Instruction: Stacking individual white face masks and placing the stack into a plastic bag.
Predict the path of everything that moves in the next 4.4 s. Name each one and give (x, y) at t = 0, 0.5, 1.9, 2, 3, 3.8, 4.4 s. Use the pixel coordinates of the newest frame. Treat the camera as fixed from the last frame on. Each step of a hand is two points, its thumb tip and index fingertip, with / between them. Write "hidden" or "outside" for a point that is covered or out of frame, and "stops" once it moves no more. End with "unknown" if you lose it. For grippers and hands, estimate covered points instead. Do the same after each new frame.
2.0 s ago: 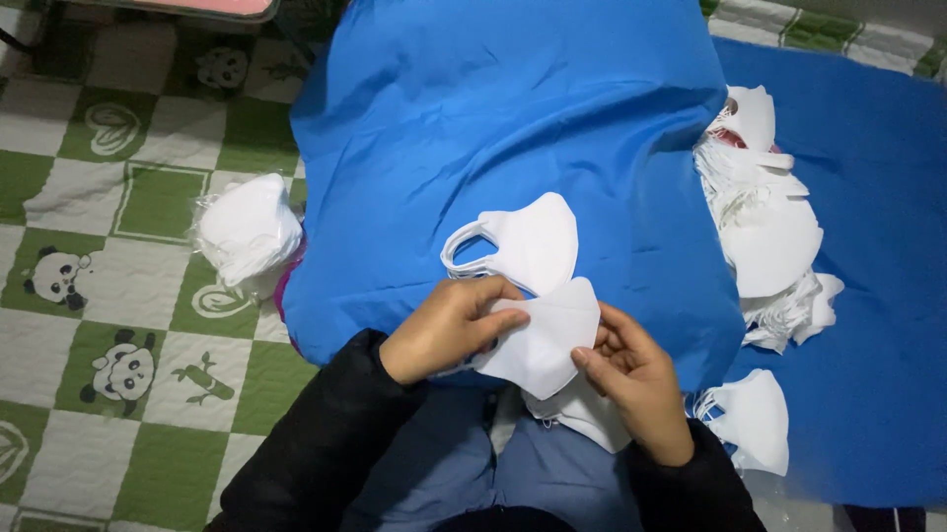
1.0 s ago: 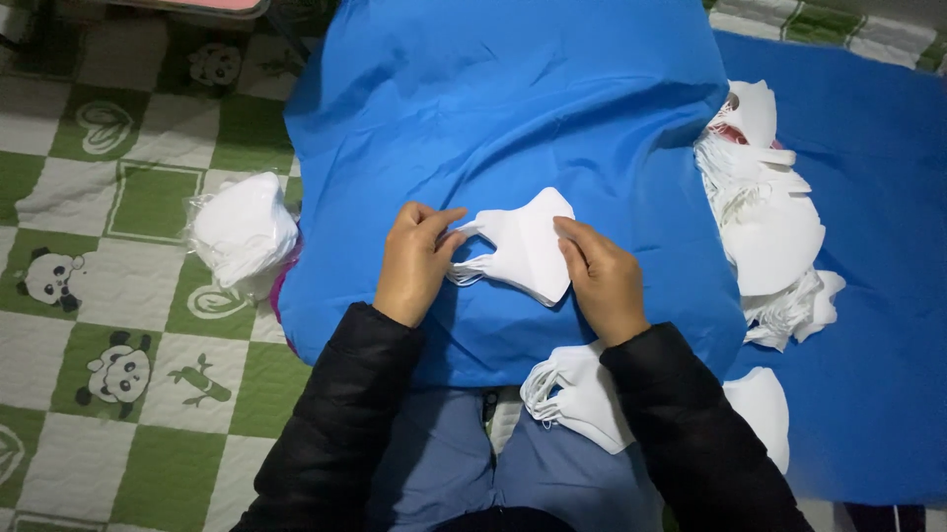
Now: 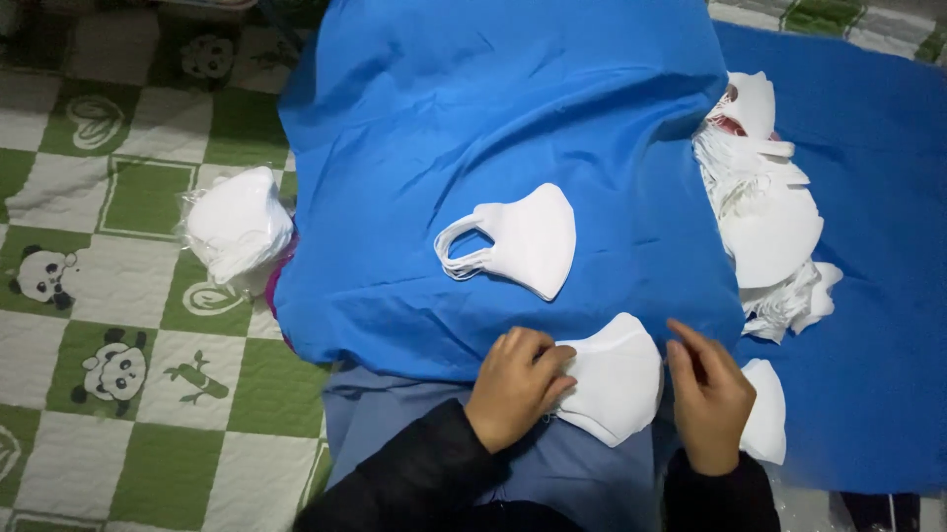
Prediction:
white face mask: (611, 378) (622, 376) (551, 254) (535, 232) stops
white face mask: hidden hidden (589, 376) (589, 376) (589, 376) (589, 376) (610, 376)
left hand: (571, 379)/(569, 353) (569, 360)/(568, 350) (473, 228)/(473, 208) (462, 220)/(470, 199) (458, 238)/(467, 212) (567, 366)/(566, 329) (571, 362)/(567, 356)
right hand: (669, 349)/(677, 324) (641, 386)/(666, 348) (592, 273)/(613, 227) (575, 252)/(584, 211) (561, 254)/(552, 225) (662, 371)/(673, 343) (626, 395)/(665, 350)

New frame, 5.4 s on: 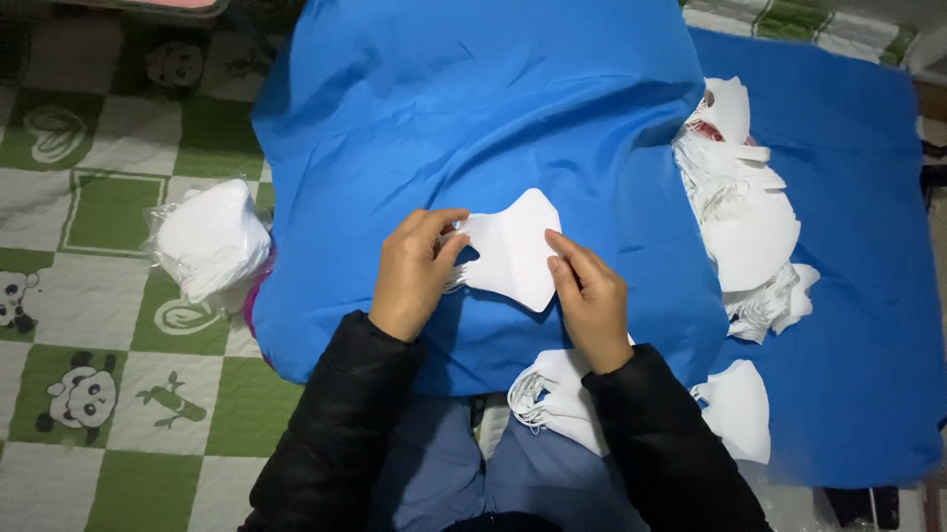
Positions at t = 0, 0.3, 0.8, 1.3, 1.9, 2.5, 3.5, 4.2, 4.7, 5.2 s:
white face mask: (567, 396) (567, 396) (567, 396) (567, 396) (567, 396) (601, 387) (519, 247) stops
left hand: (462, 240)/(464, 215) (454, 232)/(454, 208) (449, 249)/(454, 225) (454, 254)/(450, 224) (565, 377)/(556, 339) (568, 391)/(569, 375) (457, 238)/(458, 219) (446, 246)/(454, 222) (447, 249)/(459, 224) (467, 304)/(449, 265)
right hand: (553, 260)/(547, 232) (555, 259)/(551, 232) (551, 264)/(545, 236) (557, 265)/(559, 231) (645, 384)/(658, 354) (623, 399)/(637, 371) (556, 266)/(561, 224) (550, 267)/(556, 225) (543, 272)/(546, 238) (645, 354)/(655, 320)

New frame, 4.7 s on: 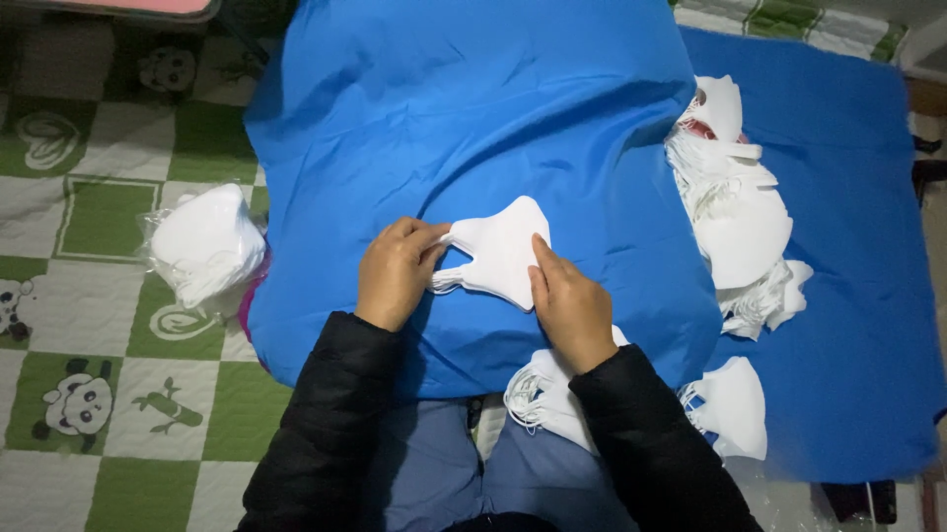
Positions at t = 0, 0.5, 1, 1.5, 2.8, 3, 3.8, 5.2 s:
white face mask: (555, 396) (555, 396) (600, 388) (590, 392) (507, 249) stops
white face mask: hidden hidden hidden hidden (589, 395) (589, 395) (589, 395) (548, 401)
left hand: (439, 249)/(450, 223) (458, 303)/(440, 265) (560, 386)/(560, 359) (556, 412)/(560, 397) (437, 249)/(447, 216) (435, 247)/(448, 222) (550, 384)/(542, 348) (490, 377)/(496, 353)
right hand: (536, 271)/(537, 236) (637, 350)/(647, 317) (614, 399)/(640, 366) (616, 402)/(627, 388) (544, 254)/(544, 226) (542, 255)/(540, 228) (646, 368)/(654, 344) (574, 414)/(593, 365)

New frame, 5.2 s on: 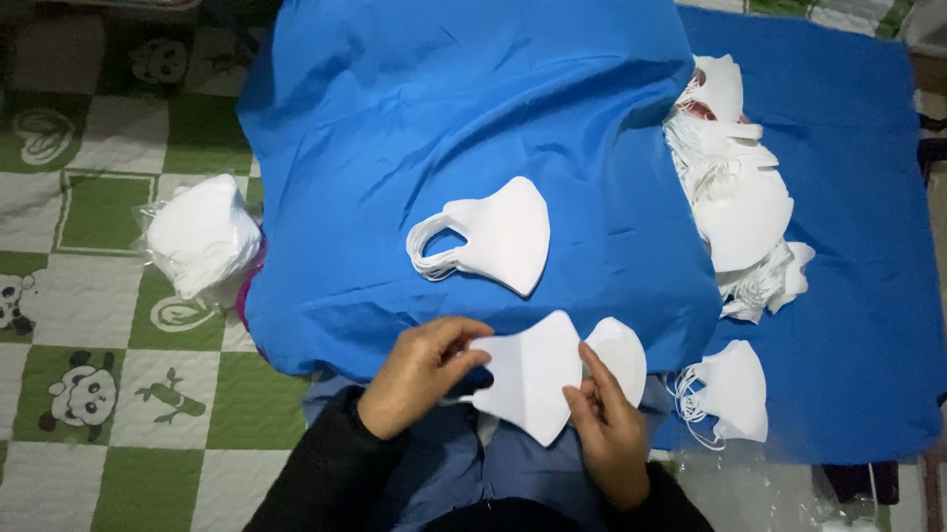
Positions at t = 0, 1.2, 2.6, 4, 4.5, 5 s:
white face mask: (533, 378) (495, 233) stops
small bunch of white masks: (616, 358) (616, 358) (715, 382) (710, 359) stops
thick bunch of white masks: (744, 219) (744, 219) (744, 219) (745, 221) (743, 230) (747, 281)
left hand: (482, 360)/(488, 337) (427, 232)/(437, 208) (408, 258)/(399, 236) (405, 268)/(396, 244) (403, 269)/(397, 245) (425, 282)/(424, 262)
right hand: (568, 398)/(587, 349) (537, 240)/(530, 210) (731, 403)/(729, 389) (734, 250)/(777, 237) (748, 276)/(770, 248) (797, 271)/(796, 287)

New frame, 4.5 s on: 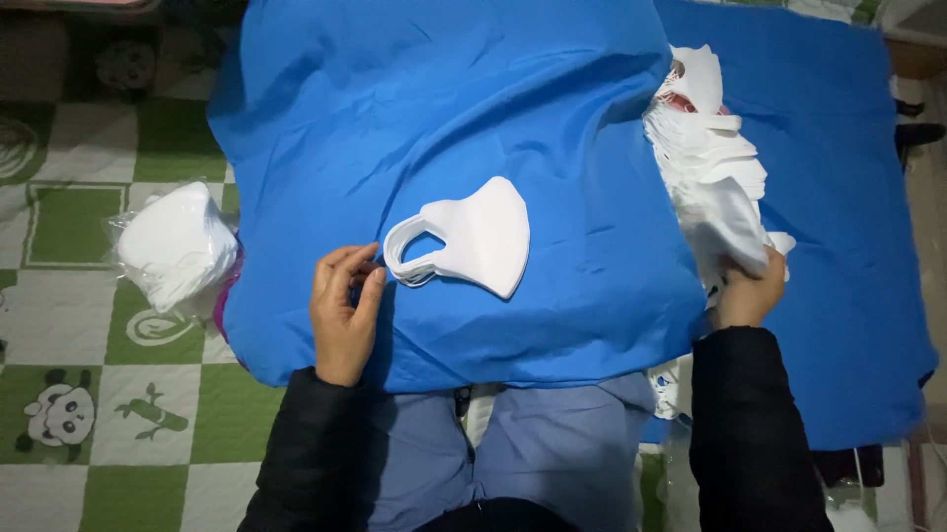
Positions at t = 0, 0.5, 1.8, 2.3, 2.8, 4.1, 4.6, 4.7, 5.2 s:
thick bunch of white masks: (728, 226) (733, 283) (587, 377) (545, 384) stops
white face mask: hidden hidden (578, 371) (579, 372) (561, 414) (481, 225) stops
left hand: (384, 274)/(376, 249) (405, 290)/(404, 268) (546, 393)/(535, 356) (548, 384)/(542, 377) (531, 415)/(525, 405) (410, 217)/(410, 198) (414, 221)/(413, 202) (412, 224)/(414, 205) (477, 330)/(474, 312)
right hand: (734, 271)/(754, 242) (781, 269)/(781, 285) (592, 399)/(623, 363) (592, 399)/(619, 365) (594, 424)/(600, 407) (519, 238)/(517, 207) (514, 245)/(513, 215) (517, 247)/(514, 219) (656, 302)/(655, 275)

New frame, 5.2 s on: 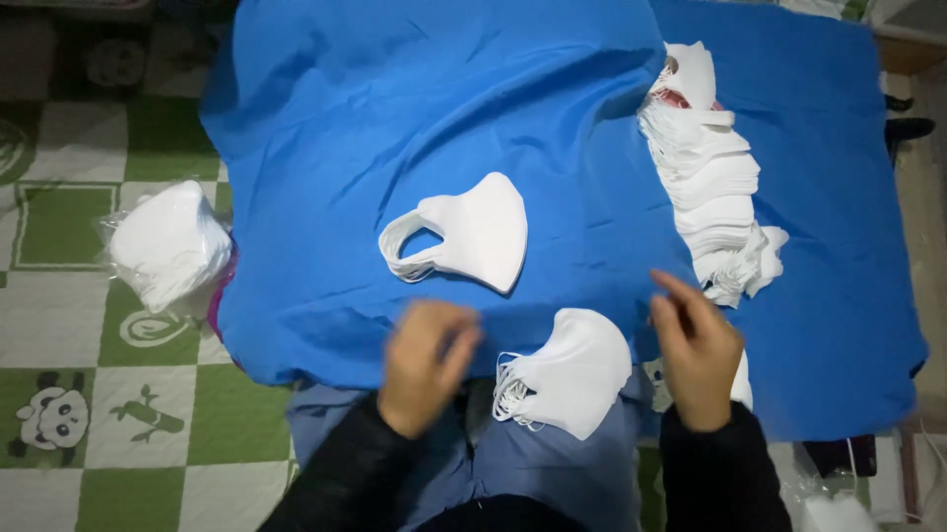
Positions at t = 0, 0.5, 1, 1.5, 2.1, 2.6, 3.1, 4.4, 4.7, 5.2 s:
white face mask: (576, 371) (576, 371) (584, 384) (574, 404) (524, 382) (490, 230) (482, 231) (474, 233) stops
left hand: (477, 329)/(475, 312) (547, 395)/(540, 375) (544, 389)/(539, 369) (532, 401)/(527, 394) (484, 366)/(481, 338) (420, 218)/(424, 190) (415, 221)/(420, 198) (452, 267)/(457, 257) (453, 268)/(457, 260) (455, 278)/(457, 261)
right hand: (656, 300)/(655, 273) (611, 402)/(624, 372) (603, 407)/(621, 372) (609, 418)/(622, 383) (559, 378)/(560, 350) (542, 245)/(540, 208) (529, 244)/(524, 212) (513, 273)/(518, 268) (516, 272)/(520, 280) (702, 284)/(707, 276)

